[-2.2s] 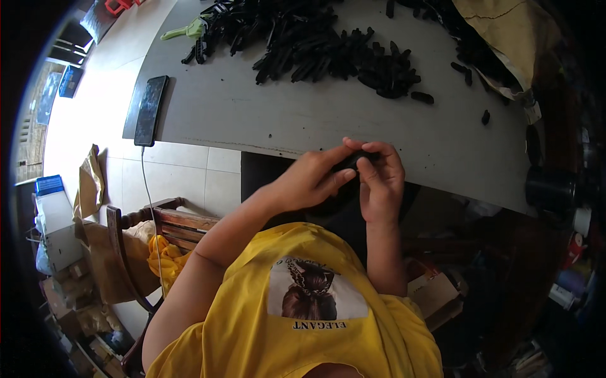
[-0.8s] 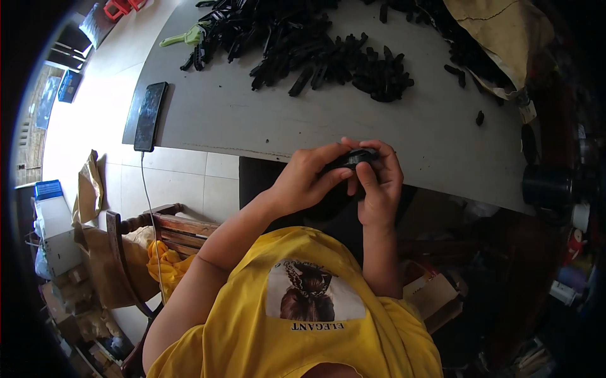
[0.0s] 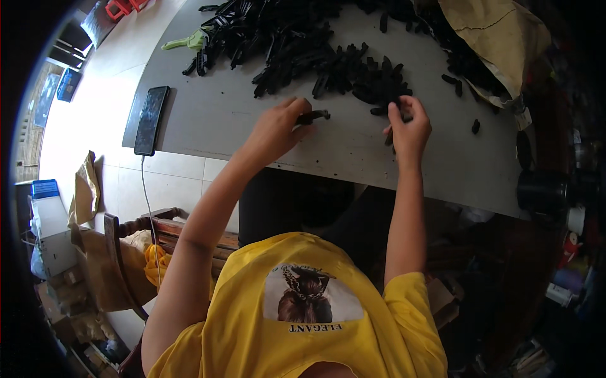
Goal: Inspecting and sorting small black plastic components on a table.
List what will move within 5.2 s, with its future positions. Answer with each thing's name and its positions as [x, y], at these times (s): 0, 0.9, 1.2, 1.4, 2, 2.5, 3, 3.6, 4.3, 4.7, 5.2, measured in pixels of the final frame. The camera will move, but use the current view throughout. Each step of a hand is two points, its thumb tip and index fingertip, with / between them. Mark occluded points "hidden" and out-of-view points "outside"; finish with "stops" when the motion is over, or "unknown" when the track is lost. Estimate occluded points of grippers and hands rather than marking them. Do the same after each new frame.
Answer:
long black plastic clip piece: [389, 138] [364, 207] [359, 210] [357, 212] [361, 221] [355, 230] [355, 231] hidden hidden hidden hidden
long black plastic clip piece: [312, 117] [353, 156] [355, 161] [355, 162] [354, 172] [355, 178] [354, 181] [354, 193] [342, 214] [343, 222] hidden
short black plastic clip piece: [405, 112] [378, 179] [379, 187] [376, 189] [376, 196] [374, 207] [375, 211] [371, 211] [356, 227] [355, 228] hidden
left hand: [307, 122]/[307, 112] [345, 176]/[348, 143] [348, 184]/[349, 150] [346, 185]/[347, 152] [343, 196]/[346, 165] [344, 201]/[348, 169] [342, 204]/[349, 171] [338, 210]/[347, 184] [329, 232]/[336, 209] [325, 234]/[334, 213] [327, 108]/[334, 91]
right hand: [388, 105]/[393, 99] [354, 168]/[364, 138] [357, 172]/[373, 146] [355, 176]/[370, 149] [354, 188]/[365, 159] [355, 193]/[371, 169] [357, 194]/[373, 171] [357, 203]/[361, 180] [335, 234]/[350, 208] [336, 233]/[345, 220] [362, 175]/[361, 169]

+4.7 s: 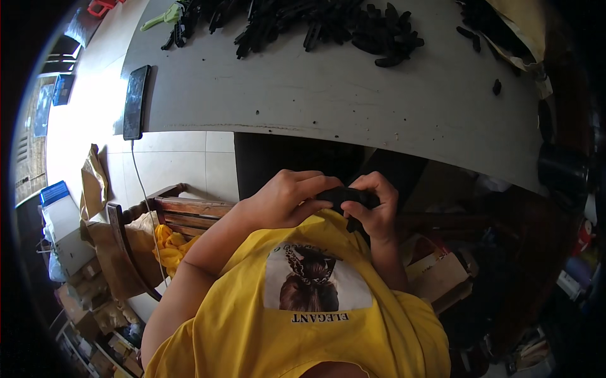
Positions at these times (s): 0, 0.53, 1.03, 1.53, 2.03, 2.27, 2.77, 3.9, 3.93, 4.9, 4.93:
long black plastic clip piece: hidden hidden [287, 27] [320, 101] [355, 124] [356, 132] hidden hidden hidden hidden hidden
short black plastic clip piece: [388, 61] [388, 61] [390, 79] [375, 126] [367, 137] [372, 131] hidden hidden hidden hidden hidden
long black plastic clip piece: hidden hidden hidden hidden hidden hidden [307, 25] [354, 94] [355, 97] hidden hidden
short black plastic clip piece: hidden hidden hidden hidden hidden hidden [405, 52] [388, 120] [387, 122] hidden hidden
left hand: [326, 206]/[337, 183] [324, 63]/[331, 43] [295, 48]/[295, 34] [314, 98]/[321, 84] [351, 148]/[355, 118] [354, 149]/[365, 131] [306, 42]/[300, 33] [349, 108]/[349, 95] [353, 113]/[350, 97] [308, 63]/[320, 54] [309, 64]/[320, 55]
right hand: [339, 206]/[351, 190] [370, 137]/[367, 130] [393, 85]/[397, 75] [390, 130]/[378, 115] [364, 127]/[367, 110] [370, 128]/[367, 114] [407, 53]/[409, 40] [363, 109]/[377, 112] [361, 111]/[378, 113] [395, 86]/[401, 76] [396, 87]/[403, 77]

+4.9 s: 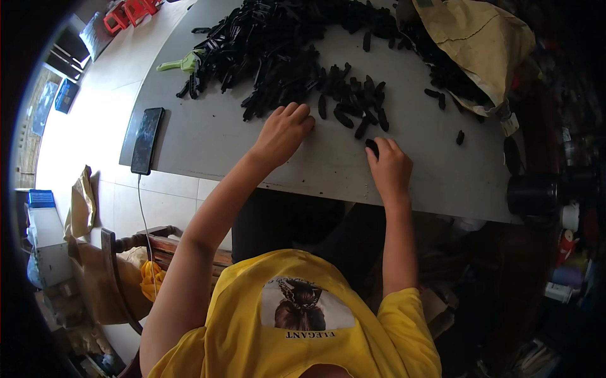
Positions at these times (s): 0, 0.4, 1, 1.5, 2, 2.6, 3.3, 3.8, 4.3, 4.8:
long black plastic clip piece: [305, 115] [307, 135] [344, 164] [348, 187] hidden hidden hidden hidden hidden hidden
short black plastic clip piece: [372, 146] [381, 169] [356, 179] [352, 193] hidden hidden hidden hidden hidden hidden
long black plastic clip piece: hidden [296, 109] [296, 109] [296, 109] [297, 112] [315, 156] [339, 187] hidden hidden hidden
short black plastic clip piece: [362, 129] [362, 129] [362, 129] [362, 129] [362, 129] [331, 196] [355, 185] hidden hidden hidden
long black plastic clip piece: hidden hidden hidden hidden hidden hidden hidden [302, 110] [301, 140] [332, 168]
short black plastic clip piece: [344, 119] [344, 119] [344, 119] [344, 119] [344, 119] [344, 119] [344, 119] [342, 125] [356, 169] [352, 179]
long black plastic clip piece: hidden hidden hidden hidden hidden hidden hidden [309, 106] [308, 121] [308, 121]
left hand: [300, 130]/[310, 121] [300, 138]/[304, 125] [342, 186]/[338, 165] [340, 203]/[346, 179] [302, 120]/[299, 107] [310, 167]/[311, 150] [337, 198]/[341, 182] [299, 122]/[301, 107] [288, 141]/[295, 127] [332, 184]/[329, 166]
right hand: [371, 149]/[377, 140] [387, 168]/[382, 161] [359, 184]/[356, 171] [352, 199]/[356, 175] [356, 147]/[362, 136] [336, 202]/[335, 194] [346, 187]/[351, 184] [345, 135]/[343, 121] [346, 166]/[347, 158] [340, 172]/[342, 164]

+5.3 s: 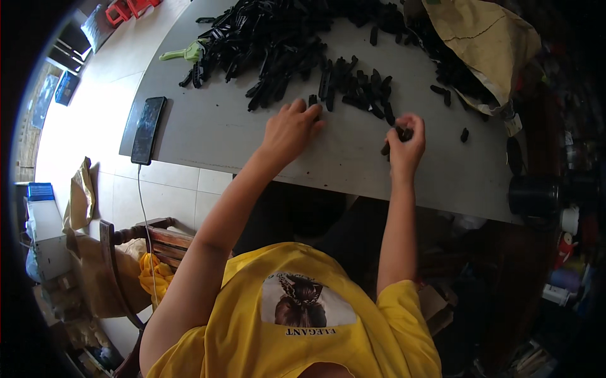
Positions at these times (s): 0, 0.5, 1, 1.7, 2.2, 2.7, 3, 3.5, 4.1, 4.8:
long black plastic clip piece: [387, 148] [377, 191] [348, 210] hidden hidden hidden hidden hidden hidden hidden
long black plastic clip piece: [313, 107] [317, 130] [347, 161] hidden hidden hidden hidden hidden hidden hidden
short black plastic clip piece: [403, 133] [365, 159] [366, 181] hidden hidden hidden hidden hidden hidden hidden
long black plastic clip piece: hidden hidden hidden hidden [285, 129] [343, 155] [343, 166] [346, 184] hidden hidden
short black plastic clip piece: hidden hidden hidden hidden [386, 130] [357, 169] [353, 175] [355, 190] hidden hidden
long black plastic clip piece: hidden hidden hidden hidden [303, 120] [303, 120] [303, 120] [303, 120] [313, 130] [342, 158]
short black plastic clip piece: hidden hidden hidden hidden hidden [374, 111] [374, 111] [374, 111] [378, 114] [361, 176]
left hand: [319, 121]/[318, 110] [319, 146]/[318, 128] [340, 179]/[340, 160] [280, 101]/[274, 79] [287, 128]/[284, 113] [329, 175]/[342, 141] [329, 182]/[343, 148] [334, 199]/[350, 153] [300, 133]/[305, 120] [336, 181]/[340, 151]
right hand: [395, 125]/[400, 119] [369, 160]/[364, 156] [351, 173]/[354, 163] [362, 150]/[364, 139] [378, 131]/[383, 117] [349, 155]/[340, 174] [335, 162]/[344, 180] [344, 190]/[351, 174] [381, 117]/[385, 108] [348, 169]/[349, 164]

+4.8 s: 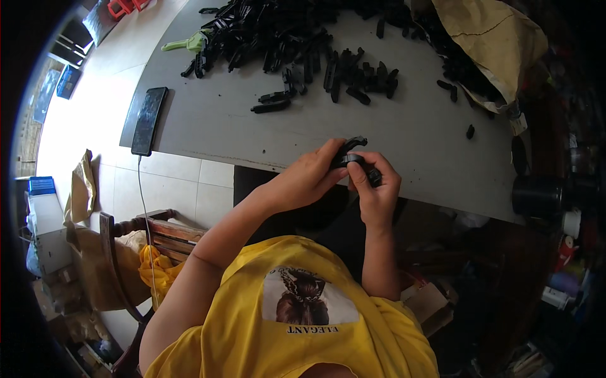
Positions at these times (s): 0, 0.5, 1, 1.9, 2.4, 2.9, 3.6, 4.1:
long black plastic clip piece: [347, 149] [345, 161] [332, 164] hidden hidden hidden hidden hidden
long black plastic clip piece: [271, 107] [271, 107] [271, 107] [322, 139] [335, 178] hidden hidden hidden
short black plastic clip piece: [358, 95] [358, 95] [358, 95] [353, 154] [358, 184] hidden hidden hidden
long black plastic clip piece: [274, 96] [274, 96] [274, 96] [274, 96] [274, 96] [278, 91] [331, 141] [340, 164]
short black plastic clip piece: hidden hidden hidden hidden hidden [384, 96] [349, 150] [353, 165]
left hand: [340, 174]/[344, 143] [338, 179]/[343, 153] [330, 174]/[336, 153] [323, 160]/[320, 135] [323, 191]/[328, 170] [278, 104]/[279, 90] [335, 154]/[328, 137] [336, 178]/[342, 163]
right hand: [352, 161]/[353, 156] [349, 170]/[355, 168] [354, 153]/[358, 147] [335, 154]/[341, 150] [341, 182]/[344, 173] [374, 103]/[374, 97] [340, 147]/[338, 140] [343, 165]/[348, 159]

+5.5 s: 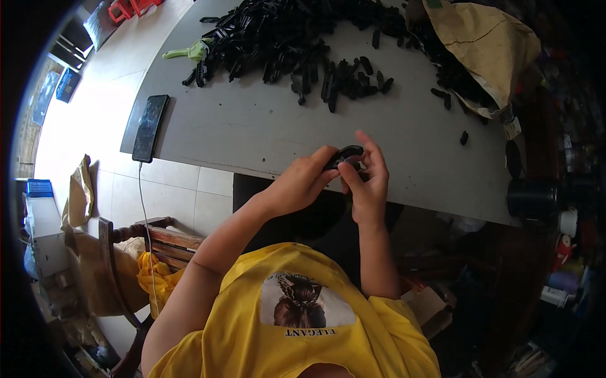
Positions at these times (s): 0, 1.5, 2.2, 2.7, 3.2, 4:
long black plastic clip piece: hidden [340, 157] [331, 209] [321, 218] hidden hidden
short black plastic clip piece: hidden [363, 173] [351, 214] [343, 221] hidden hidden
bunch of black plastic pieces: hidden [341, 81] [341, 81] [341, 81] [338, 77] [326, 123]
left hand: [336, 172]/[336, 155] [333, 169]/[337, 147] [325, 219]/[329, 202] [320, 228]/[321, 211] [331, 101]/[331, 76] [323, 140]/[318, 107]
right hand: [342, 160]/[345, 148] [349, 163]/[357, 153] [333, 219]/[339, 197] [329, 224]/[335, 216] [364, 126]/[371, 113] [342, 137]/[348, 114]

